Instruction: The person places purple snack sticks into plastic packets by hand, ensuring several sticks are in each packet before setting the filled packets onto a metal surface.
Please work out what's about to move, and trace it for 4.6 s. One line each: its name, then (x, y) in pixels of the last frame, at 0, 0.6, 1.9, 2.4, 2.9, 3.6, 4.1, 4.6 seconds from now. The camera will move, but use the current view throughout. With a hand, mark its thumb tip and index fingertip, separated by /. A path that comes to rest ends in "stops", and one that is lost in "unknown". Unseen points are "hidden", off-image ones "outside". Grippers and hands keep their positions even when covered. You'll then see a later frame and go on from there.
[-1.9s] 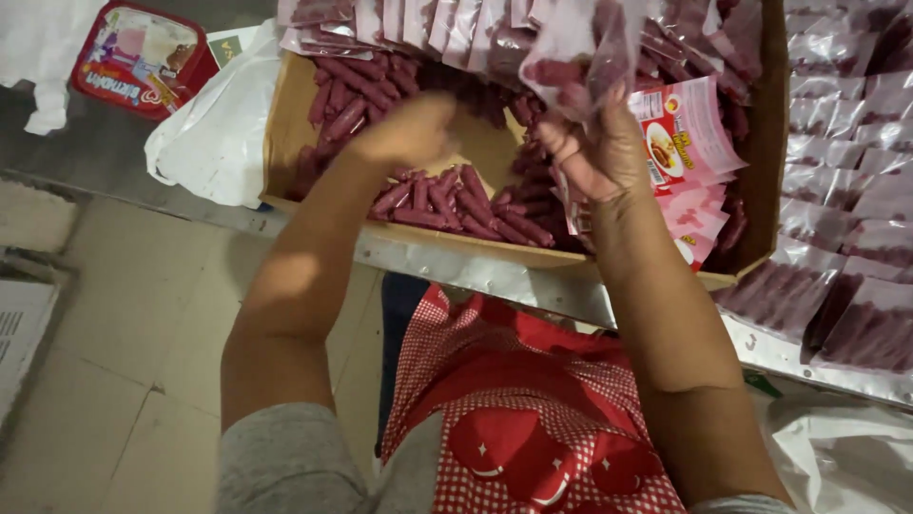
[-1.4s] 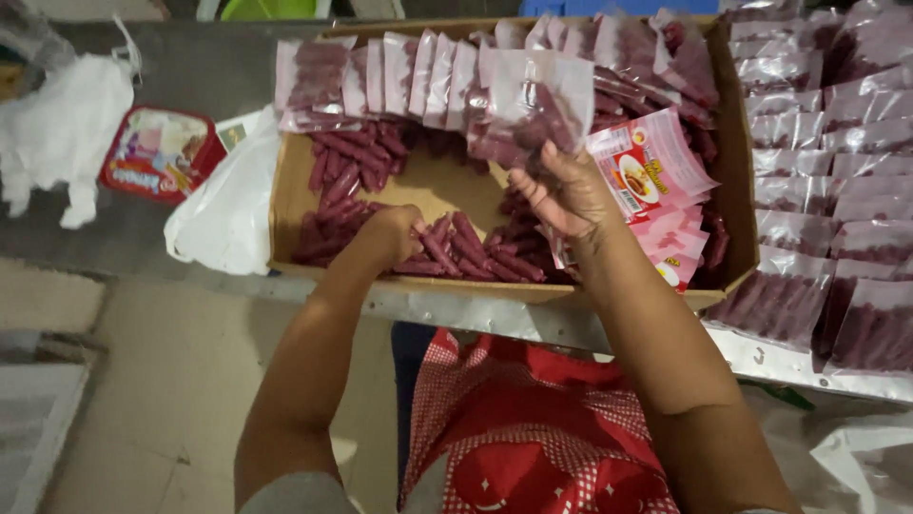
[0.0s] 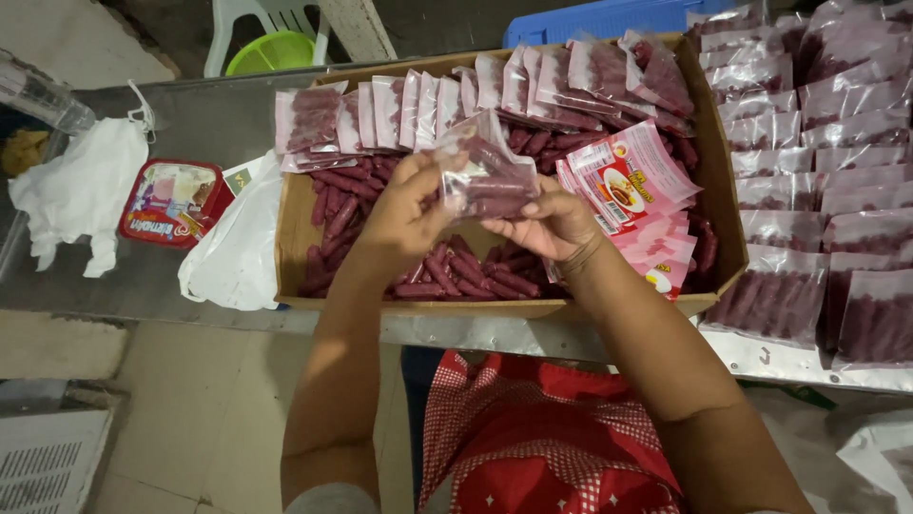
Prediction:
pink and clear plastic packet: (485, 171) (480, 174) (464, 184) (475, 181) (482, 168) (498, 171) (501, 174) (474, 208)
left hand: (462, 203)/(464, 163) (461, 238)/(461, 189) (440, 177)/(420, 148) (453, 207)/(450, 154) (492, 193)/(476, 157) (472, 188)/(463, 177) (453, 191)/(436, 162) (473, 183)/(465, 208)
right hand: (526, 214)/(487, 170) (507, 187)/(491, 163) (509, 171)/(467, 159) (510, 214)/(480, 165) (527, 176)/(496, 145) (523, 160)/(505, 147) (515, 164)/(508, 152) (512, 152)/(478, 162)

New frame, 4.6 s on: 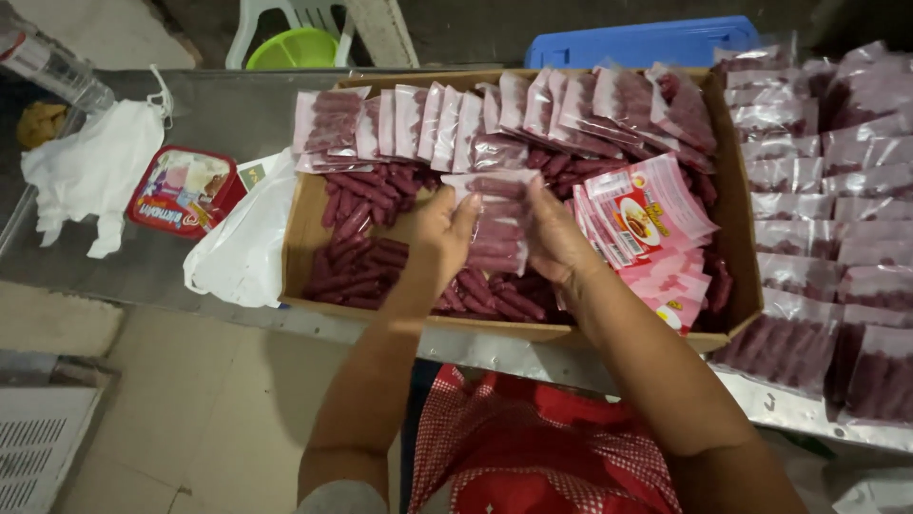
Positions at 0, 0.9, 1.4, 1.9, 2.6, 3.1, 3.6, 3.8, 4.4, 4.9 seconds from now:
pink and clear plastic packet: (488, 221) (347, 121) stops
pink and clear plastic packet: (649, 210) (649, 210) (649, 210) (640, 199) (475, 208) (533, 197) (513, 201) (520, 210) (514, 217) (515, 215)
bunch of purple snack sticks: hidden hidden hidden hidden hidden hidden hidden (395, 250) (397, 256) (425, 261)
left hand: (492, 199)/(482, 223) (482, 129)/(486, 127) (623, 188)/(601, 169) (607, 179)/(596, 172) (445, 178)/(457, 154) (516, 220)/(506, 209) (468, 203)/(467, 203) (398, 260)/(406, 229) (387, 269)/(394, 254) (425, 283)/(421, 265)
right hand: (534, 171)/(498, 177) (476, 244)/(477, 239) (468, 271)/(466, 251) (471, 290)/(466, 259) (499, 217)/(499, 212) (509, 196)/(511, 195) (524, 193)/(541, 176) (524, 189)/(519, 190) (511, 199)/(508, 191) (519, 198)/(512, 188)

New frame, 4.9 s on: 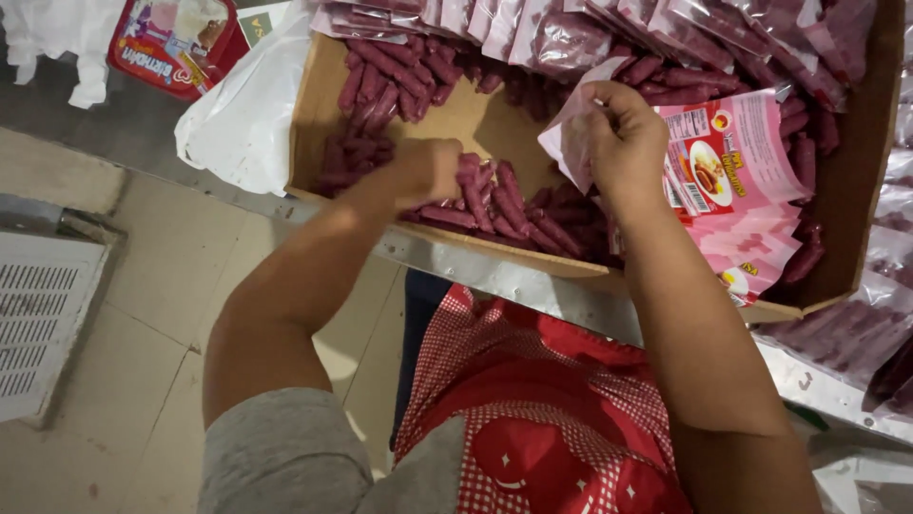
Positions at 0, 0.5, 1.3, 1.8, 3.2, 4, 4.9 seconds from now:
pink and clear plastic packet: (578, 128) (563, 125) (557, 124) (555, 133) (549, 134) (517, 132) (566, 110)
bunch of purple snack sticks: (456, 168) (453, 131) (515, 175) (521, 145) (541, 150) (520, 143) (563, 120)
left hand: (453, 194)/(451, 171) (453, 168)/(450, 134) (519, 155)/(528, 151) (535, 179)/(527, 142) (544, 154)/(545, 133) (514, 146)/(515, 124) (536, 59)/outside
right hand: (592, 107)/(586, 92) (568, 111)/(566, 90) (560, 133)/(544, 111) (557, 122)/(540, 118) (554, 119)/(537, 119) (593, 89)/(605, 57) (556, 122)/(568, 72)

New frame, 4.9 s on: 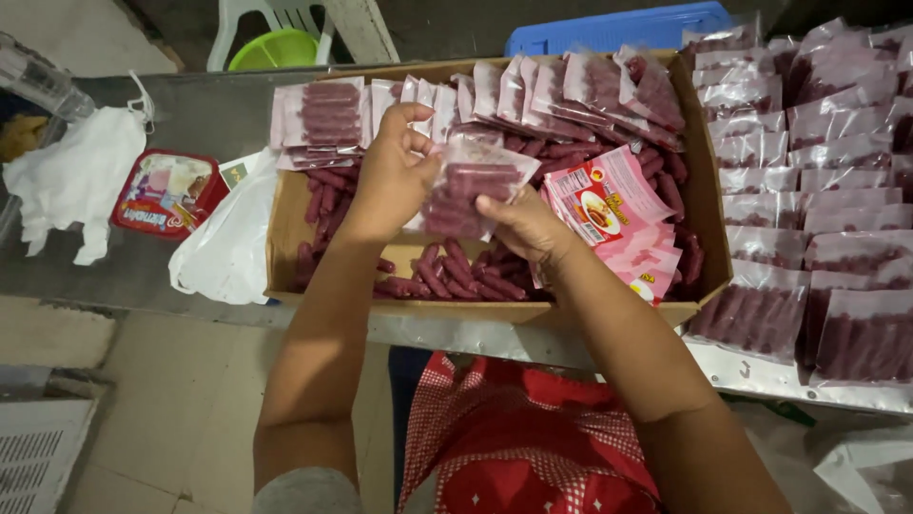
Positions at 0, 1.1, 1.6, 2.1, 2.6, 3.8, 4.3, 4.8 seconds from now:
pink and clear plastic packet: (474, 190) (494, 169) (499, 176) (416, 116) (352, 122) stops
pink and clear plastic packet: (606, 198) (606, 198) (606, 198) (606, 198) (606, 198) (453, 192) (486, 164) (499, 176)
bunch of purple snack sticks: (471, 197) (494, 176) (499, 180) (413, 120) (355, 118) stops
left hand: (439, 161)/(427, 113) (479, 168)/(436, 139) (498, 140)/(455, 129) (391, 83)/(419, 96) (479, 144)/(472, 132) (431, 158)/(440, 156) (507, 201)/(496, 183) (457, 210)/(439, 182)
right hand: (469, 199)/(472, 164) (498, 172)/(494, 166) (515, 159)/(500, 162) (544, 158)/(515, 169) (476, 258)/(434, 255) (474, 195)/(475, 196) (491, 180)/(490, 185) (521, 168)/(516, 164)

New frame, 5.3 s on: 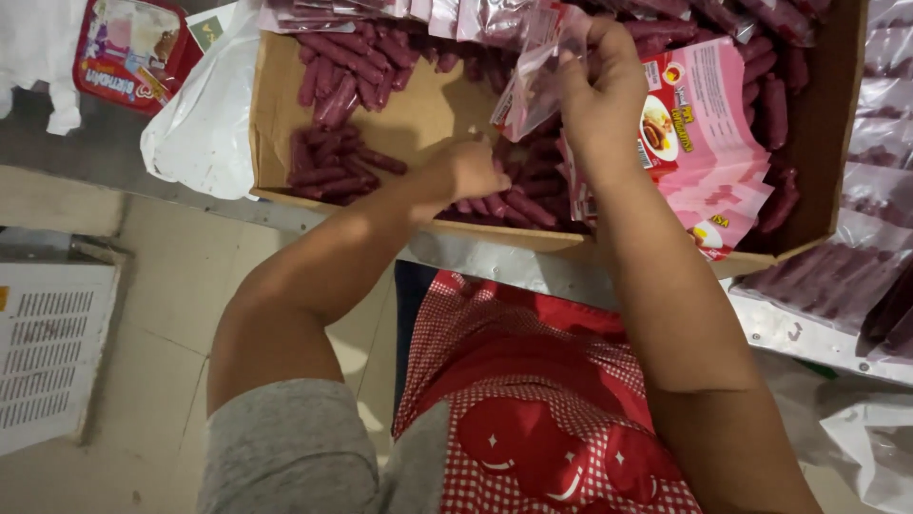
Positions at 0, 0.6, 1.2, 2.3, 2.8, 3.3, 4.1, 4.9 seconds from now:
pink and clear plastic packet: (542, 69) (548, 79) (528, 109) (531, 121) (526, 96) (515, 109) (519, 102) (540, 106)
bunch of purple snack sticks: (485, 183) (482, 174) (446, 78) (497, 61) (497, 98) (513, 118) (517, 114) (504, 106)
left hand: (507, 181)/(487, 165) (499, 179)/(495, 157) (475, 63)/(464, 40) (515, 83)/(507, 63) (479, 131)/(461, 126) (449, 34)/(467, 43) (472, 175)/(467, 175) (547, 98)/(541, 72)
right hand: (568, 56)/(570, 40) (582, 44)/(576, 20) (538, 76)/(528, 51) (531, 67)/(528, 99) (546, 48)/(527, 38) (534, 59)/(516, 63) (548, 46)/(547, 87) (544, 52)/(531, 43)

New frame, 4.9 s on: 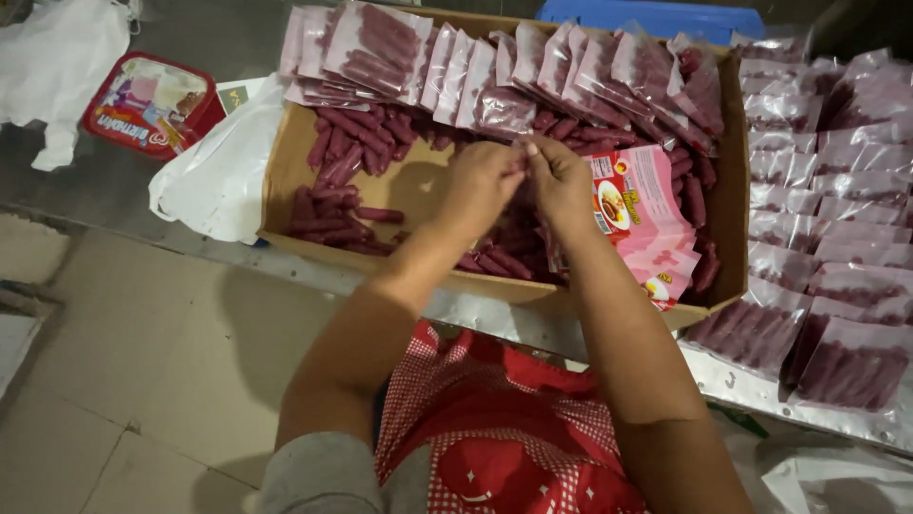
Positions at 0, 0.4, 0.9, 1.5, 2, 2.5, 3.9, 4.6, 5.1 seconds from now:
pink and clear plastic packet: (522, 183) (491, 164) (514, 133) (515, 119) (517, 137) (503, 157) (407, 48) stops
stack of pink printed packets: (639, 221) (639, 221) (639, 221) (639, 221) (639, 221) (639, 221) (639, 221) (615, 218) (609, 222)
bunch of purple snack sticks: (499, 177) (493, 173) (517, 140) (518, 121) (524, 144) (510, 168) (415, 52) stops
left hand: (529, 176)/(526, 157) (480, 157)/(491, 137) (529, 102)/(547, 75) (521, 143)/(519, 103) (477, 106)/(473, 83) (502, 128)/(496, 101) (432, 46)/(448, 41) (541, 187)/(532, 175) (573, 189)/(554, 181)
right hand: (529, 142)/(518, 135) (545, 129)/(550, 110) (545, 143)/(525, 137) (537, 133)/(540, 103) (565, 118)/(548, 92) (532, 135)/(513, 125) (584, 120)/(582, 107) (662, 166)/(672, 155) (658, 193)/(667, 193)

